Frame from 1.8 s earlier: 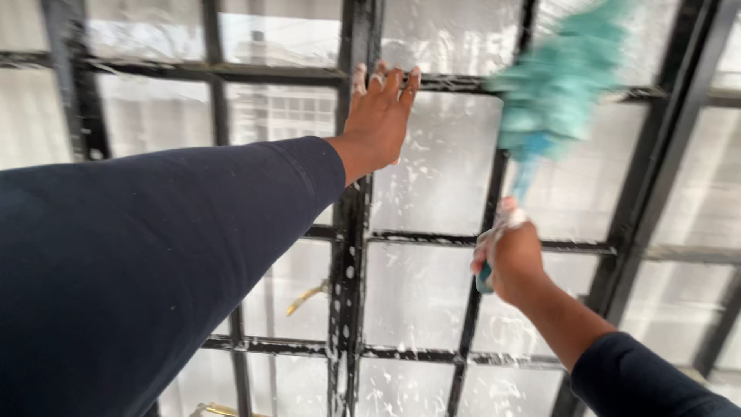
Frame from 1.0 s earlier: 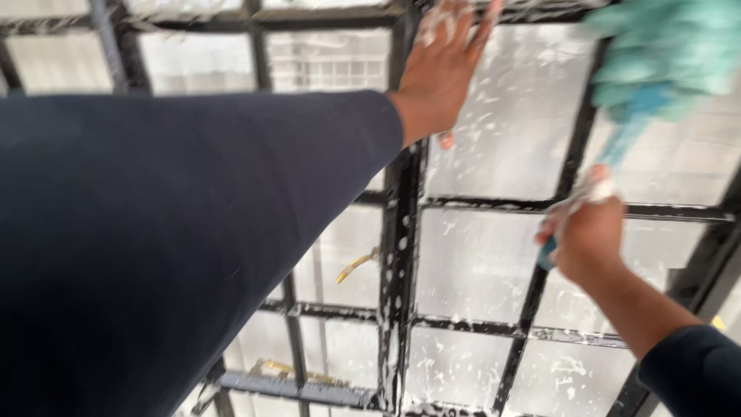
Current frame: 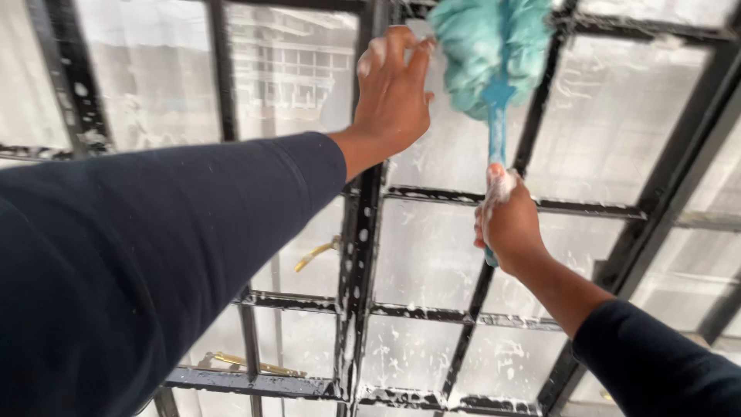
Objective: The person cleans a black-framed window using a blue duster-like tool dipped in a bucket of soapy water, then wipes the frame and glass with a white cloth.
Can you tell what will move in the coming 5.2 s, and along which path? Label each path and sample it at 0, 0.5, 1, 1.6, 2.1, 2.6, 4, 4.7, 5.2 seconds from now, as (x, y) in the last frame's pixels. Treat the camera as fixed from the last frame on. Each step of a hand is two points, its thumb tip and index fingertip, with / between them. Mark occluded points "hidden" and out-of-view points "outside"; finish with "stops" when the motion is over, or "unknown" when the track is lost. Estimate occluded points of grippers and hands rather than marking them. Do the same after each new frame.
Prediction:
teal mesh scrubber with blue handle: (496, 83) (391, 51) (377, 30) (306, 52) (249, 43) (316, 92) (404, 310) (483, 367) (476, 370)
left hand: (437, 104)/(441, 47) (336, 49)/(335, 56) (397, 79)/(397, 109) (304, 95)/(314, 120) (269, 83)/(292, 116) (323, 140)/(326, 158) (356, 353)/(362, 353) (454, 416)/outside outside
right hand: (492, 166)/(486, 191) (421, 143)/(441, 140) (382, 101)/(388, 125) (386, 167)/(387, 166) (408, 187)/(404, 185) (406, 199)/(406, 200) (471, 307)/(468, 308) outside outside

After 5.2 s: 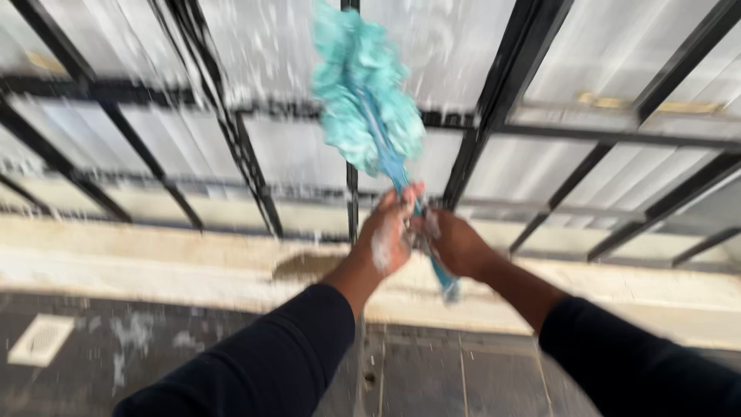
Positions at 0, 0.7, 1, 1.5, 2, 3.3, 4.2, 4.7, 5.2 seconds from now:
teal mesh scrubber with blue handle: (376, 122) (344, 168) (339, 185) (346, 163) (347, 195) (409, 225) (343, 226) (324, 244) (336, 218)
left hand: (405, 189)/(418, 191) (314, 191)/(352, 198) (299, 195)/(337, 195) (286, 199)/(306, 204) (280, 202)/(311, 195) (396, 229)/(390, 233) (377, 236)/(382, 239) (389, 243)/(407, 257) (379, 239)/(395, 248)
right hand: (417, 216)/(412, 216) (416, 197)/(418, 196) (410, 199)/(414, 189) (420, 195)/(424, 192) (415, 216)/(418, 205) (460, 254)/(465, 256) (422, 237)/(418, 237) (390, 270)/(385, 264) (473, 313)/(470, 313)

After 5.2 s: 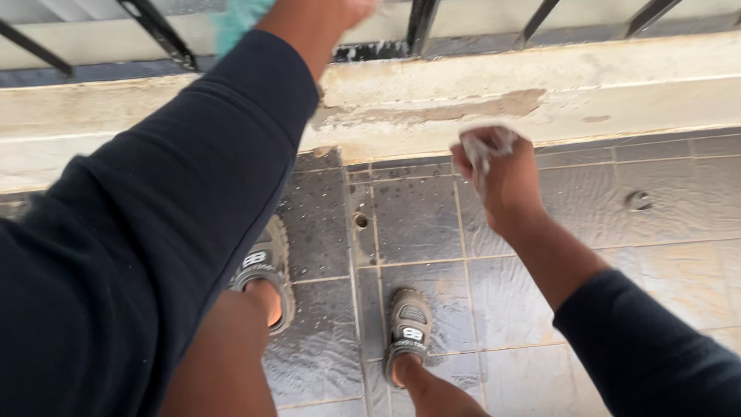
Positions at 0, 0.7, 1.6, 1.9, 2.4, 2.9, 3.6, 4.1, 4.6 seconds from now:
teal mesh scrubber with blue handle: (241, 21) (325, 64) (329, 39) (380, 35) (411, 17) (375, 33) (407, 29) (427, 20) (455, 3)
left hand: (320, 49)/(347, 60) (303, 33)/(317, 42) outside outside/(383, 14) outside outside (400, 23)/(392, 18) (432, 35)/(435, 30) (462, 16)/(413, 48)
right hand: (465, 132)/(459, 133) (467, 87)/(459, 85) (521, 64)/(509, 63) (516, 71)/(503, 66) (517, 73)/(503, 70) (514, 81)/(501, 79) (519, 61)/(503, 60) (507, 51)/(486, 58) (482, 36)/(443, 37)

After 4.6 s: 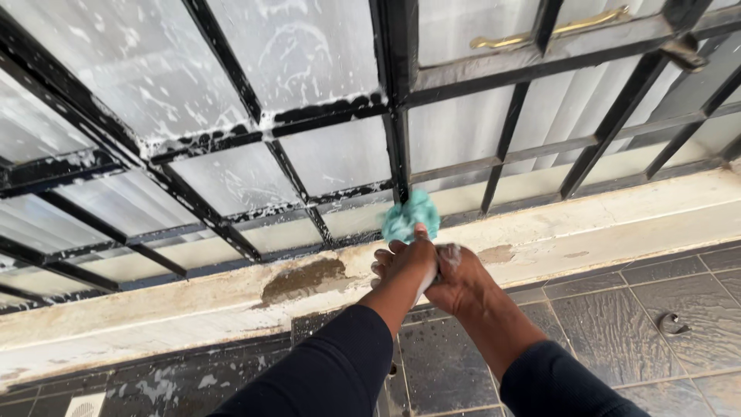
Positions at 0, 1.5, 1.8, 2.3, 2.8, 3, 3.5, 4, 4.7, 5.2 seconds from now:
teal mesh scrubber with blue handle: (411, 222) (443, 188) (438, 194) (438, 192) (516, 176) (434, 184) (479, 164) (465, 168) (487, 176) (468, 199)
left hand: (418, 228)/(396, 244) (411, 188)/(423, 220) (416, 186)/(434, 211) (434, 210)/(447, 212) (424, 174)/(438, 206) (404, 170)/(426, 201) (385, 174)/(425, 202) (376, 192)/(416, 189) (381, 214)/(428, 218) (429, 190)/(450, 222)
right hand: (428, 243)/(404, 246) (432, 207)/(430, 209) (435, 192)/(426, 194) (420, 199)/(408, 204) (472, 176)/(463, 178) (438, 176)/(436, 181) (440, 153)/(437, 158) (453, 161)/(449, 164) (427, 181)/(422, 182) (430, 218)/(424, 219)

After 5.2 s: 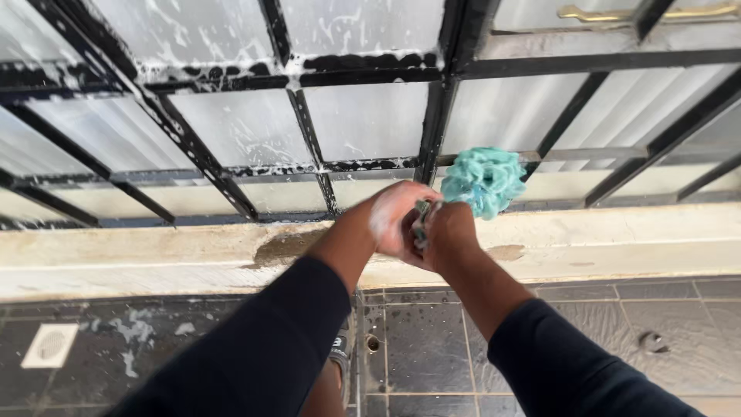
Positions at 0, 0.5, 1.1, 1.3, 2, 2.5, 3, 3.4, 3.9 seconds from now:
teal mesh scrubber with blue handle: (477, 188) (449, 219) (434, 168) (493, 161) (452, 169) (465, 170) (465, 163) (412, 183) (334, 219)
left hand: (437, 171)/(453, 210) (411, 241)/(398, 239) (355, 193)/(355, 190) (414, 176)/(411, 179) (368, 184)/(365, 179) (392, 188)/(392, 200) (394, 195)/(397, 191) (333, 199)/(336, 195) (305, 233)/(296, 230)
right hand: (429, 202)/(423, 201) (442, 244)/(437, 238) (446, 263)/(440, 268) (444, 264)/(438, 270) (466, 259)/(462, 262) (462, 256)/(457, 258) (463, 261)/(460, 265) (460, 266)/(453, 270) (457, 276)/(454, 278)

